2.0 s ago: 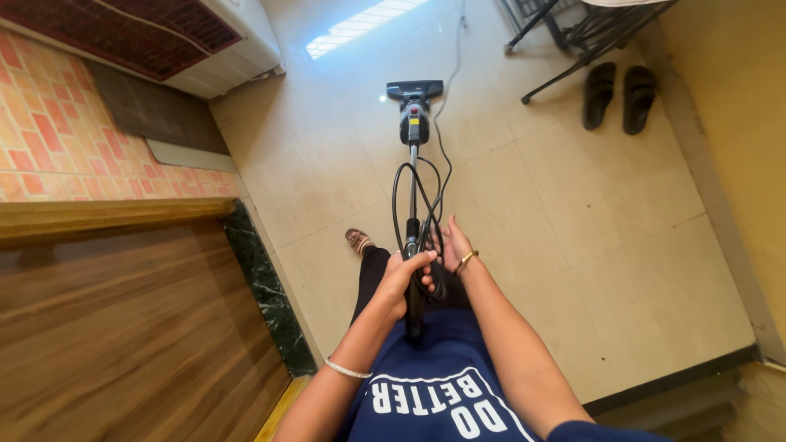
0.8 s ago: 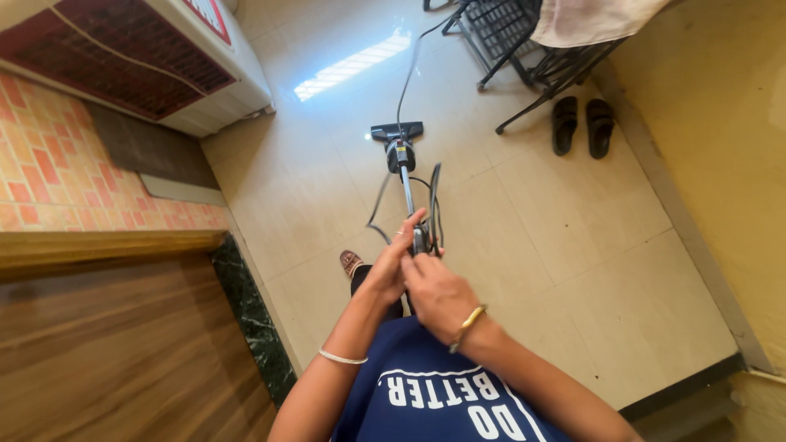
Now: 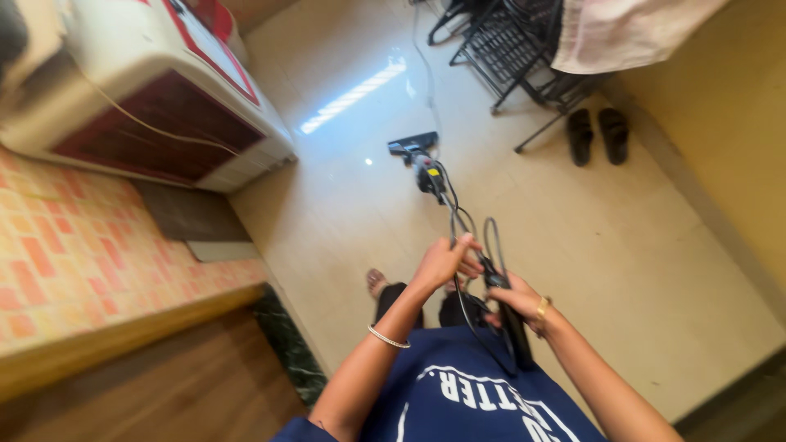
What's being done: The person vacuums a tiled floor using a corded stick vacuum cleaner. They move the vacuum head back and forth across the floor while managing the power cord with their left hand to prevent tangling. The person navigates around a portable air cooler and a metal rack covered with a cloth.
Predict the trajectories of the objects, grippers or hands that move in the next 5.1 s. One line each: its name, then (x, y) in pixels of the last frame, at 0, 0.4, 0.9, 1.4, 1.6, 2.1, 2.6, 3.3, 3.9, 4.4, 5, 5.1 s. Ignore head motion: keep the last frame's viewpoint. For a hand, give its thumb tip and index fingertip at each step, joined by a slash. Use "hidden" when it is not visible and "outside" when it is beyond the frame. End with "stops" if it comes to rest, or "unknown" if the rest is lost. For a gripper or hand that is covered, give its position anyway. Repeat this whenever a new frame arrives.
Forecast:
black stick vacuum cleaner: (431, 178) (405, 134) (397, 60) (406, 96) (402, 102) (421, 45) (397, 72) (407, 128) (435, 82) (437, 113) (410, 192) (417, 190)
black power cord: (461, 246) (350, 231) (304, 151) (331, 92) (300, 78) (252, 60) (257, 62) (268, 85) (277, 57) (309, 57) outside outside
left hand: (464, 234)/(473, 245) (321, 170)/(341, 159) (273, 100)/(284, 91) (302, 45)/(326, 55) (272, 16)/(297, 29) outside outside/(285, 9) (268, 31)/(294, 38) (292, 15)/(311, 20) (333, 7)/(354, 18) outside outside
right hand: (488, 290)/(489, 274) (441, 252)/(457, 233) (424, 167)/(438, 150) (416, 230)/(431, 210) (390, 233)/(410, 217) (384, 151)/(406, 142) (361, 190)/(384, 179) (328, 213)/(357, 213) (356, 108)/(371, 121) (343, 186)/(375, 191) (284, 284)/(320, 290) (296, 286)/(332, 290)

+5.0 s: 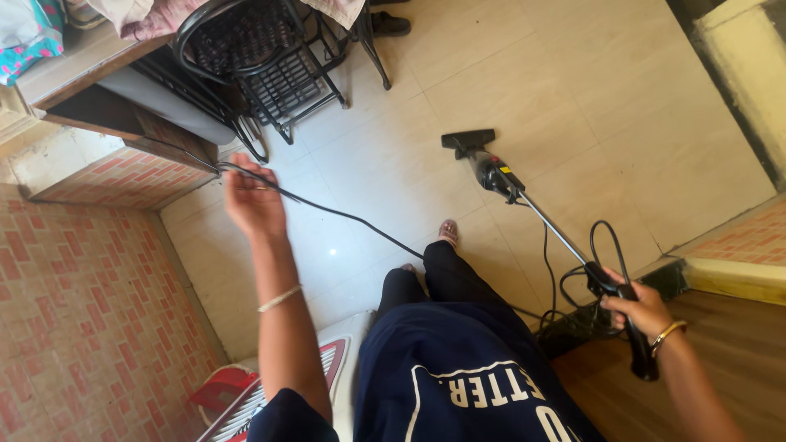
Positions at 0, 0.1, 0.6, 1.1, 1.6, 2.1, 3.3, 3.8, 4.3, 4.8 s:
black stick vacuum cleaner: (495, 174) (496, 166) (494, 79) (474, 20) (460, 0) (489, 69) (476, 96) (465, 163) (473, 180) (515, 176)
black power cord: (295, 198) (283, 193) (354, 160) (385, 130) (375, 84) (375, 84) (384, 97) (349, 94) (375, 114) (386, 104)
left hand: (228, 174)/(235, 157) (207, 166)/(215, 148) (303, 129)/(309, 119) (342, 95)/(347, 89) (339, 40)/(349, 39) (336, 60)/(348, 62) (367, 35)/(379, 38) (364, 38)/(377, 50) (406, 66)/(408, 78) (414, 46)/(416, 64)
right hand: (605, 304)/(603, 270) (610, 290)/(605, 257) (605, 177)/(594, 147) (571, 113)/(560, 88) (540, 106)/(538, 83) (591, 202)/(596, 178) (497, 231)/(503, 210) (407, 294)/(427, 282) (387, 255)/(413, 263) (436, 216)/(444, 229)

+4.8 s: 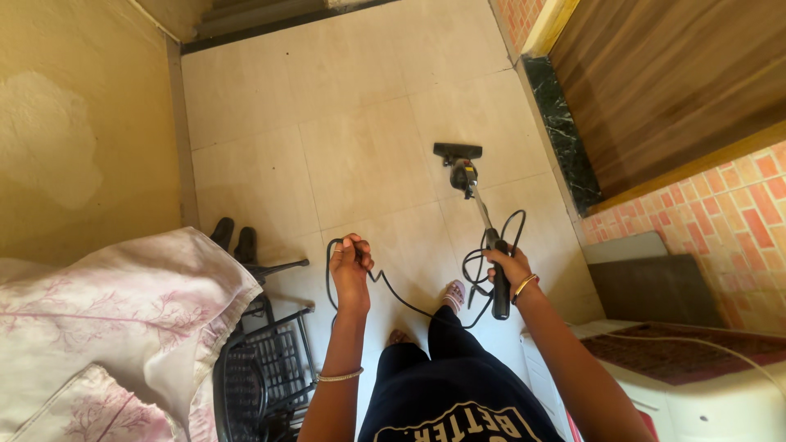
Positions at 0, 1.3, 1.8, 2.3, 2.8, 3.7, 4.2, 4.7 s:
black stick vacuum cleaner: (464, 176) (468, 127) (463, 135) (462, 140) (470, 140) (461, 155) (468, 151) (479, 148)
black power cord: (378, 274) (433, 249) (448, 275) (433, 269) (376, 217) (450, 245) (445, 266) (347, 247)
left hand: (346, 238)/(359, 239) (463, 225)/(463, 223) (472, 256)/(481, 241) (452, 266)/(455, 256) (322, 238)/(321, 229) (465, 246)/(466, 261) (455, 265)/(449, 285) (279, 264)/(301, 247)
right hand: (486, 252)/(495, 248) (471, 178)/(471, 183) (479, 201)/(481, 208) (496, 206)/(497, 212) (521, 205)/(522, 211) (473, 194)/(476, 199) (480, 234)/(483, 235) (527, 238)/(532, 246)

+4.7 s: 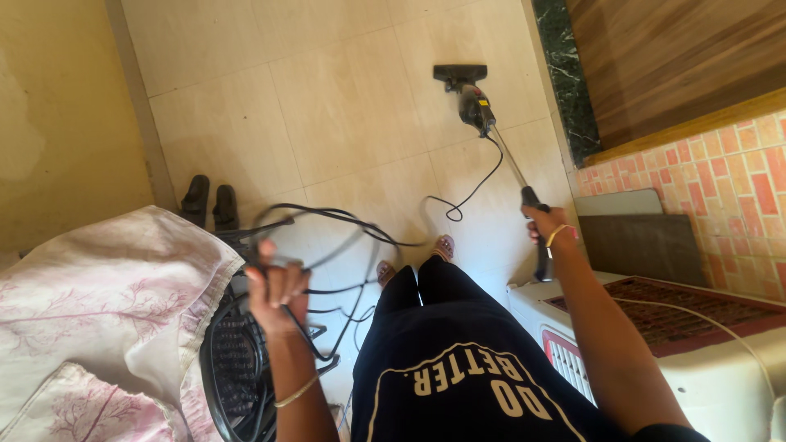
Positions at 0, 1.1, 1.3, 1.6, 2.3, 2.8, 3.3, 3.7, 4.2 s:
black stick vacuum cleaner: (475, 108) (558, 135) (567, 113) (579, 82) outside outside outside outside outside
black power cord: (325, 246) (395, 212) (415, 191) (452, 168) (439, 136) (449, 101) (472, 87) (488, 105) (494, 107)
left hand: (249, 272)/(272, 250) (398, 218)/(403, 215) (407, 203)/(410, 197) (380, 193)/(400, 170) (421, 124)/(423, 123) (434, 96)/(435, 94) (453, 83)/(446, 81) (471, 112)/(462, 110) (475, 108)/(468, 104)
right hand: (523, 211)/(528, 219) (627, 252)/(632, 259) (642, 228)/(648, 235) (655, 188)/(661, 193) (634, 79)/(640, 86) outside outside outside outside

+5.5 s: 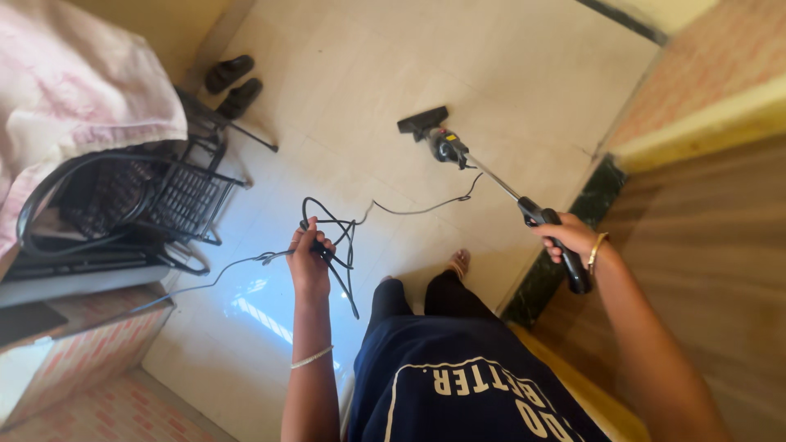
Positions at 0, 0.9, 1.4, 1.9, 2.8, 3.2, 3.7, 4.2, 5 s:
black stick vacuum cleaner: (447, 146) (416, 93) (413, 158) (397, 223) (332, 338) (297, 352) (305, 331) (215, 364) (195, 397)
black power cord: (332, 236) (304, 232) (263, 211) (255, 233) (202, 266) (176, 297) (126, 316) (56, 335) (66, 334)
left hand: (312, 226)/(315, 221) (286, 220)/(289, 215) (253, 192)/(260, 188) (248, 211)/(256, 209) (202, 248)/(212, 247) (176, 281)/(186, 280) (124, 301)/(137, 298) (57, 315)/(72, 312) (66, 320)/(83, 317)
right hand: (534, 230)/(532, 228) (500, 185)/(501, 186) (493, 292)/(500, 296) (461, 373)/(468, 384) outside outside (264, 421)/(271, 420) outside outside

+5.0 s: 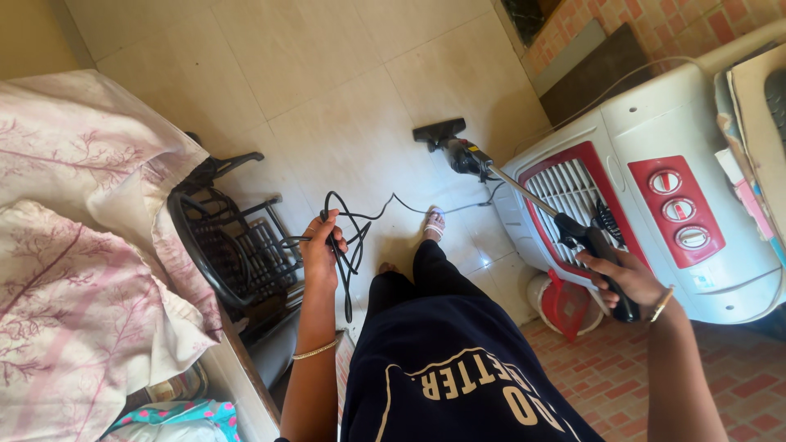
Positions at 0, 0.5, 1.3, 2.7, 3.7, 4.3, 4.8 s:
black stick vacuum cleaner: (467, 157) (456, 95) outside outside outside outside outside
black power cord: (344, 233) (338, 205) (332, 96) outside outside outside outside
left hand: (332, 219)/(337, 214) (324, 189)/(328, 185) (335, 91)/(334, 84) outside outside outside outside
right hand: (585, 260)/(578, 263) (550, 191)/(545, 195) (509, 65)/(508, 72) outside outside outside outside

